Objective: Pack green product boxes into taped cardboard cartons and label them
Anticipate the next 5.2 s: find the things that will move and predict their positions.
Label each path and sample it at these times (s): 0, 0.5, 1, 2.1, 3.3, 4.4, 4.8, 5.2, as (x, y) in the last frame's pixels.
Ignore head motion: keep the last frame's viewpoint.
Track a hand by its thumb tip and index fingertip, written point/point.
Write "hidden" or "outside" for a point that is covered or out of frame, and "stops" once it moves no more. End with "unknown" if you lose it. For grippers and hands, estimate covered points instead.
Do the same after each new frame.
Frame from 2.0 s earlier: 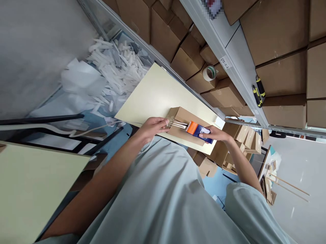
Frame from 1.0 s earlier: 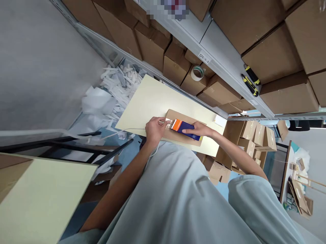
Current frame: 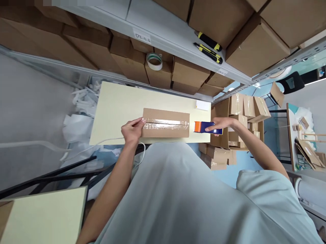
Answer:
brown cardboard carton: (166, 123) (166, 123) (166, 123) (166, 123) (166, 124) (166, 122) (159, 109) (155, 109)
orange and blue tape dispenser: (206, 127) (204, 126) (209, 129) (161, 17) (167, 26) stops
left hand: (145, 120)/(143, 118) (145, 121)/(142, 118) (145, 121)/(142, 119) (168, 62)/(169, 43) (162, 122)/(140, 114) (152, 118)/(147, 115) (140, 117)/(134, 118) (135, 116)/(127, 114)
right hand: (206, 133)/(212, 133) (196, 131)/(205, 130) (206, 131)/(210, 130) (165, 27)/(167, 25) (180, 121)/(191, 115) (187, 118)/(187, 115) (178, 126)/(179, 118) (172, 126)/(178, 117)

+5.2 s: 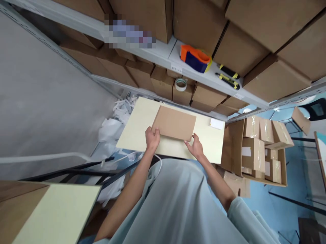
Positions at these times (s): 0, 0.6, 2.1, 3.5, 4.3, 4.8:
orange and blue tape dispenser: (196, 59) (193, 57) (197, 141) (209, 156) (203, 143) (202, 142)
left hand: (157, 127)/(152, 125) (182, 86)/(181, 79) (186, 154)/(189, 136) (169, 154)/(170, 156) (174, 138)/(173, 138) unknown
right hand: (186, 140)/(193, 133) (194, 66)/(197, 57) (189, 155)/(191, 148) (207, 165)/(211, 164) (202, 149)/(205, 145) (200, 147)/(203, 144)

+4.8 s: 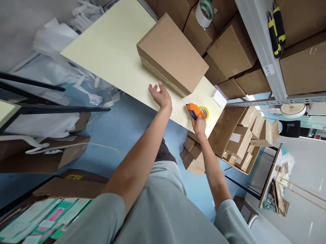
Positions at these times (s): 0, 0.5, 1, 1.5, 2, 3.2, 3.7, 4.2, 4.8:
brown cardboard carton: (172, 56) (175, 46) (170, 28) (173, 34) (171, 48) (156, 46) (157, 52) (152, 65) (144, 56)
orange and blue tape dispenser: (197, 112) (185, 112) (166, 107) (172, 112) (200, 111) (161, 109) (196, 127) (185, 100) (175, 106)
right hand: (192, 117)/(196, 115) (181, 117)/(183, 116) (161, 113)/(164, 111) (175, 119)/(172, 117) (199, 115)/(199, 115) (165, 112)/(161, 111) (194, 132)/(194, 130) (189, 105)/(185, 102) (179, 110)/(176, 106)

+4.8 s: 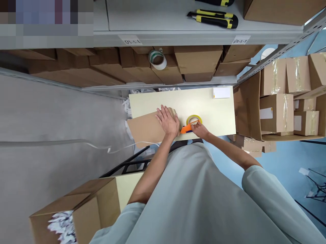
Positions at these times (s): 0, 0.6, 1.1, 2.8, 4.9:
brown cardboard carton: (152, 128) (158, 122) (164, 122) (145, 137) (163, 122)
orange and blue tape dispenser: (191, 126) (200, 132) (206, 111) outside hidden
left hand: (175, 114)/(166, 106) (183, 127)/(183, 117) (184, 137)/(189, 129) (160, 81)/(137, 50) (167, 137)/(162, 134)
right hand: (194, 128)/(191, 125) (204, 133)/(201, 132) (211, 114)/(208, 112) (149, 9)/(150, 0) unknown

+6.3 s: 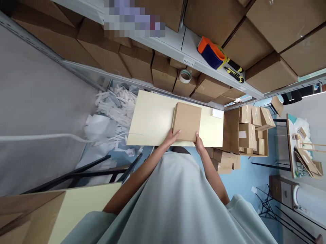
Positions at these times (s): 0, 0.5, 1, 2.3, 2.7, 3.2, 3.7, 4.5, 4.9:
brown cardboard carton: (186, 122) (187, 124) (197, 119) (210, 112) (201, 110) (192, 113) (192, 118) stops
left hand: (180, 130)/(177, 127) (181, 134)/(177, 129) (180, 123)/(179, 124) unknown
right hand: (197, 132)/(191, 132) (192, 137)/(191, 136) (197, 138)/(197, 130) (207, 119)/(212, 110) (206, 113)/(214, 108) (208, 121)/(203, 120) (208, 123)/(205, 123) (212, 115)/(210, 114) (223, 114)/(222, 114)

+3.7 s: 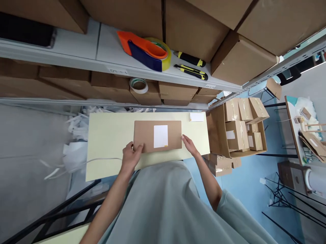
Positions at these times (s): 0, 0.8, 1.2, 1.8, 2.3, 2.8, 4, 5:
white label sheet: (197, 117) (197, 117) (197, 116) (203, 117) (204, 120) (208, 129) (135, 137) (105, 169)
left hand: (142, 143)/(136, 141) (176, 137)/(168, 130) (197, 129)/(195, 121) (198, 126)/(202, 117) (198, 125)/(200, 118) (198, 126)/(200, 118) (126, 157)/(140, 150) (27, 185)/(82, 172)
right hand: (182, 136)/(181, 135) (191, 121)/(189, 121) (205, 116)/(204, 117) (209, 120)/(207, 121) (210, 123)/(207, 124) (215, 132)/(212, 134) (138, 162)/(133, 159) (87, 207)/(112, 198)

